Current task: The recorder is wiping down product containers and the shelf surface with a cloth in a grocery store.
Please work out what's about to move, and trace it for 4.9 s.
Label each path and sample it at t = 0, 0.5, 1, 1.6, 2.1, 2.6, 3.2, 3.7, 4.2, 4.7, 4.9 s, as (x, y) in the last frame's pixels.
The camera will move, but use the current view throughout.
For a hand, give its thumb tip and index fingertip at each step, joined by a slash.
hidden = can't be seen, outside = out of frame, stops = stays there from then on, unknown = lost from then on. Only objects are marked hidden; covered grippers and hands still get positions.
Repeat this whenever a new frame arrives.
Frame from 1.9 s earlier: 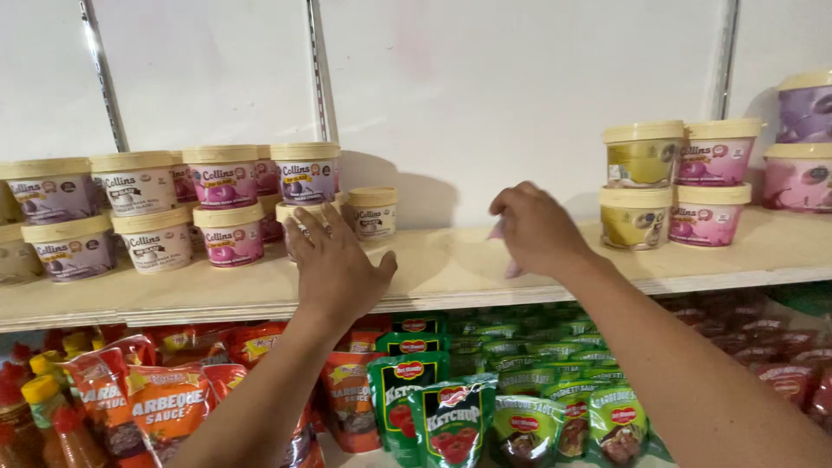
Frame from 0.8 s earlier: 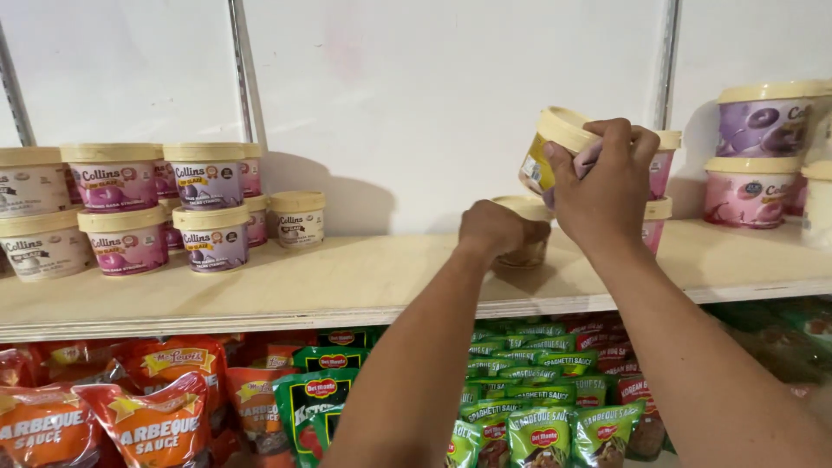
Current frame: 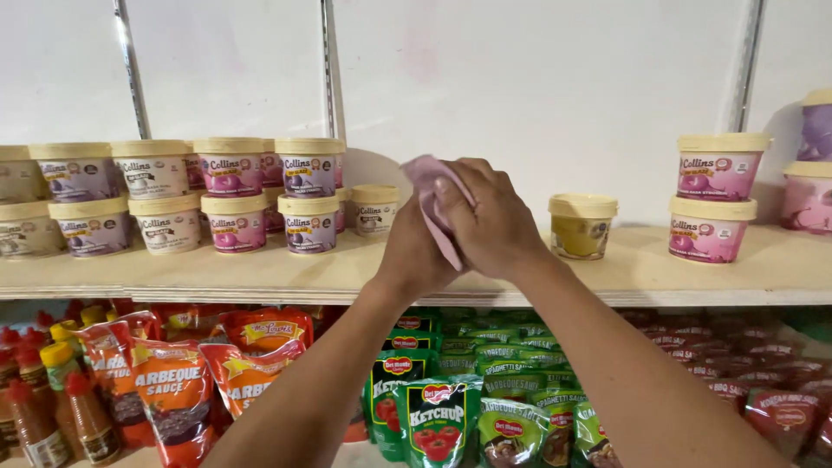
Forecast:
pink cloth: (435, 202) (459, 200) (532, 161) (495, 200) (467, 230) (436, 213) (411, 182) (432, 186) (454, 189) (460, 195) (461, 196)
yellow Collins tub: (435, 221) (445, 221) (469, 226) (451, 216) (420, 217) (395, 226) (358, 218) (351, 210) (380, 211) (391, 206) (394, 208)
white Collins tub: (374, 211) (374, 211) (374, 211) (374, 211) (374, 211) (374, 211) (374, 211) (368, 182) (434, 210) (441, 211) (441, 210)
left hand: (482, 247)/(466, 197) (474, 253)/(438, 179) (502, 241)/(471, 186) (453, 203)/(466, 193) (401, 197)/(412, 195) (362, 223)/(357, 212) (368, 239)/(351, 191) (359, 220)/(343, 194) (381, 208)/(367, 188) (386, 193)/(378, 186) (394, 199)/(383, 190)
right hand: (444, 183)/(438, 167) (478, 205)/(449, 179) (524, 156)/(508, 135) (504, 214)/(491, 204) (430, 222)/(438, 195) (396, 227)/(416, 197) (415, 193)/(398, 172) (400, 202)/(392, 189) (461, 205)/(459, 190) (467, 202)/(467, 191) (468, 205)/(467, 192)

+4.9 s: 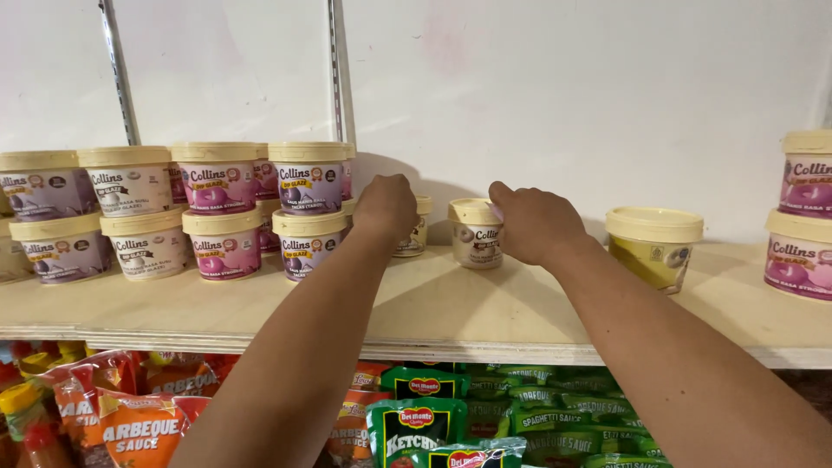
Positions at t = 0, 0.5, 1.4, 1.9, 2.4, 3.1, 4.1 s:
pink cloth: (497, 212) (499, 210) (604, 144) (665, 201) (621, 239) (654, 219) (680, 197)
yellow Collins tub: (653, 247) (653, 247) (653, 247) (639, 246) (566, 251) (604, 246) (621, 256)
left hand: (414, 214)/(400, 202) (399, 199)/(397, 200) (443, 186)/(428, 179) (678, 313)/(586, 259) (638, 296)/(584, 230) (670, 317)/(601, 233) (692, 356)/(626, 234)
right hand: (506, 224)/(503, 207) (510, 227)/(507, 209) (606, 150)/(597, 144) (620, 230)/(649, 208) (620, 255)/(595, 205) (687, 219)/(631, 185) (688, 182)/(675, 154)

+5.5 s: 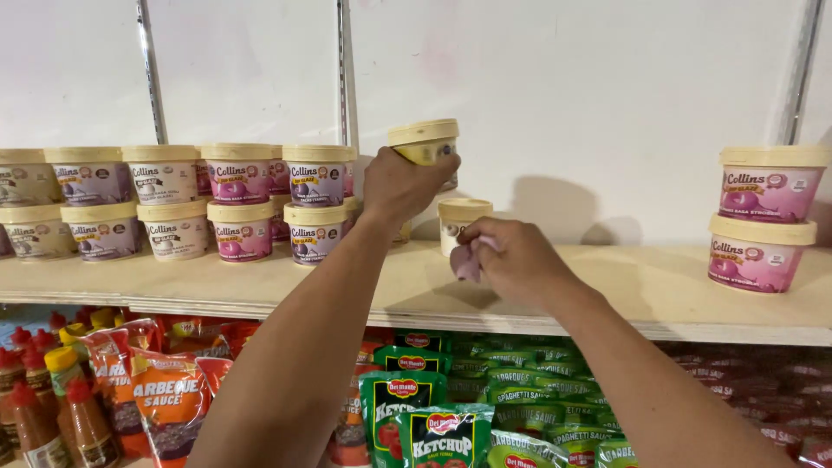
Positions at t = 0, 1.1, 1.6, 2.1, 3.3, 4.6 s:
pink cloth: (468, 257) (450, 270) stops
yellow Collins tub: (425, 151) (397, 168) stops
left hand: (459, 163)/(435, 169) (401, 185)/(371, 156) (417, 184)/(362, 132) (418, 188)/(357, 143) (412, 193)/(357, 145) (423, 194)/(357, 156)
right hand: (480, 241)/(465, 241) (457, 263)/(448, 265) stops

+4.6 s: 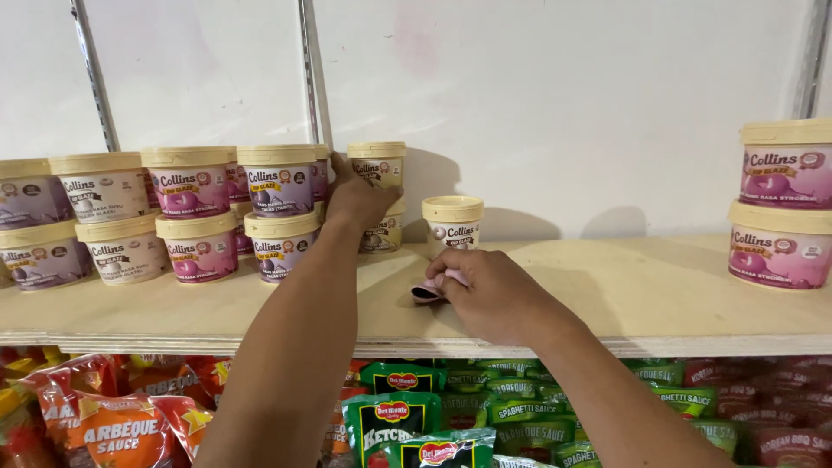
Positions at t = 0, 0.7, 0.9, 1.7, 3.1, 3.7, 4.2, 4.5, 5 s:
pink cloth: (435, 286) (641, 205) outside (709, 163) (561, 183) (576, 185) (541, 284) (527, 325) (577, 242)
pink Collins tub: (788, 164) (788, 164) (788, 164) (628, 166) (492, 234) (500, 218) (529, 221) (521, 198) (409, 223)
left hand: (401, 193)/(324, 153) (527, 247)/(446, 187) (681, 282)/(590, 203) (689, 214)/(617, 135) (543, 239)/(475, 227) (535, 187)/(547, 216) (542, 194)/(538, 192) (596, 238)/(464, 166) (454, 228)/(371, 182)
right hand: (441, 280)/(433, 284) (656, 199)/(648, 193) outside (690, 202)/(712, 151) (536, 227)/(533, 202) (570, 240)/(554, 195) (549, 256)/(509, 238) (531, 288)/(506, 247) (597, 240)/(577, 213)

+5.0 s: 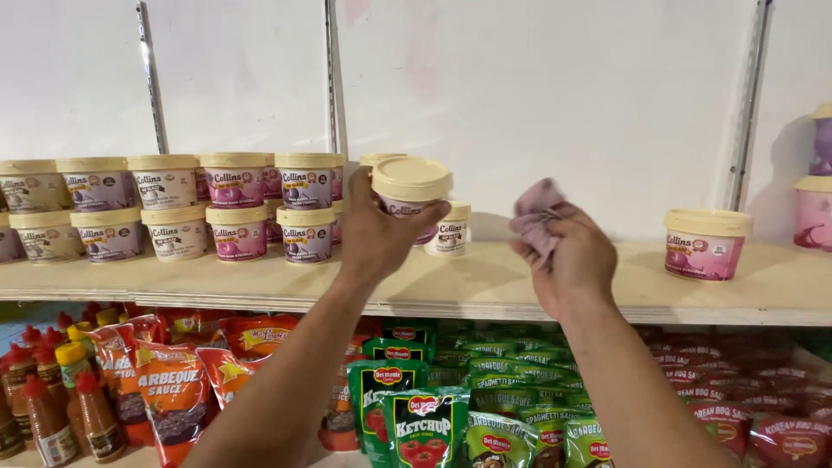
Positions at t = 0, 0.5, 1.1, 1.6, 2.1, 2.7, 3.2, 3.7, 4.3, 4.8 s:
pink cloth: (537, 218) (435, 262) hidden hidden hidden hidden (648, 173) (712, 200) (584, 216) (560, 216)
pink Collins tub: (412, 198) (389, 236) (384, 227) (387, 229) (383, 229) (382, 228) (398, 226) stops
pink Collins tub: (705, 244) (705, 244) (705, 244) (705, 244) (705, 244) (705, 244) (705, 244) (702, 236) (566, 248) (556, 245)
left hand: (443, 202)/(386, 169) (406, 258)/(356, 226) (384, 259)/(363, 243) (383, 258)/(365, 256) (380, 258)/(364, 261) (378, 260)/(362, 259) (392, 235)/(362, 248) (608, 277)/(575, 254) (607, 269)/(596, 240) (580, 281)/(555, 220)
right hand: (550, 216)/(538, 198) (425, 271)/(420, 246) (410, 260)/(412, 238) (414, 256)/(415, 241) (409, 253)/(407, 240) (414, 257)/(414, 244) (624, 196)/(651, 166) (692, 239)/(707, 206) (605, 236)/(583, 189) (557, 204)/(575, 209)

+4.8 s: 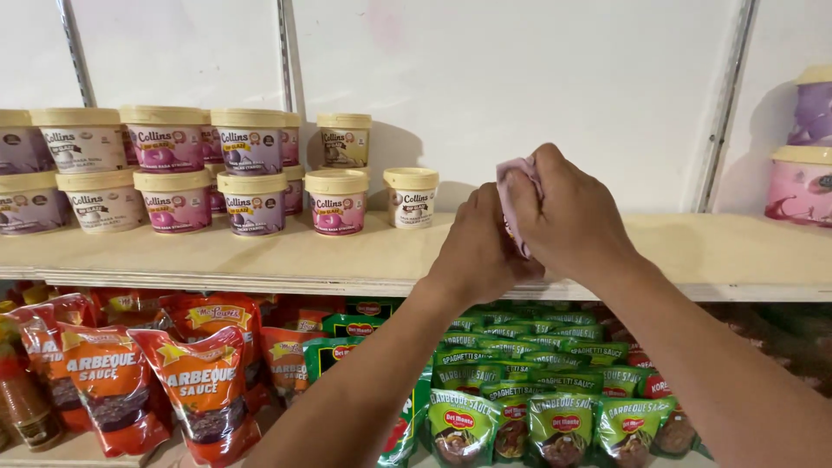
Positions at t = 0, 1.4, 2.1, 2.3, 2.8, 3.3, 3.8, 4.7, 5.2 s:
pink cloth: (516, 195) (477, 207) (558, 163) (556, 180) (511, 193) (426, 254) (428, 249) (428, 258) (478, 196)
white Collins tub: (411, 198) (411, 198) (411, 198) (411, 198) (411, 198) (411, 198) (411, 198) (411, 198) (418, 181)
pink Collins tub: (514, 227) (473, 208) (544, 222) (534, 218) (490, 200) (380, 146) (346, 147) (341, 149) (332, 143)
left hand: (536, 267)/(513, 199) (499, 235)/(464, 201) (534, 274)/(511, 186) (534, 275)/(509, 181) (521, 241)/(470, 181) (396, 145)/(356, 142) (370, 148)/(317, 142) (373, 177)/(300, 138) (435, 206)/(407, 169)
right hand: (513, 181)/(533, 187) (488, 191)/(484, 149) (534, 151)/(495, 158) (554, 141)/(520, 163) (529, 184)/(504, 177) (424, 223)/(418, 227) (414, 238)/(421, 246) (420, 230)/(423, 237) (467, 194)/(468, 191)

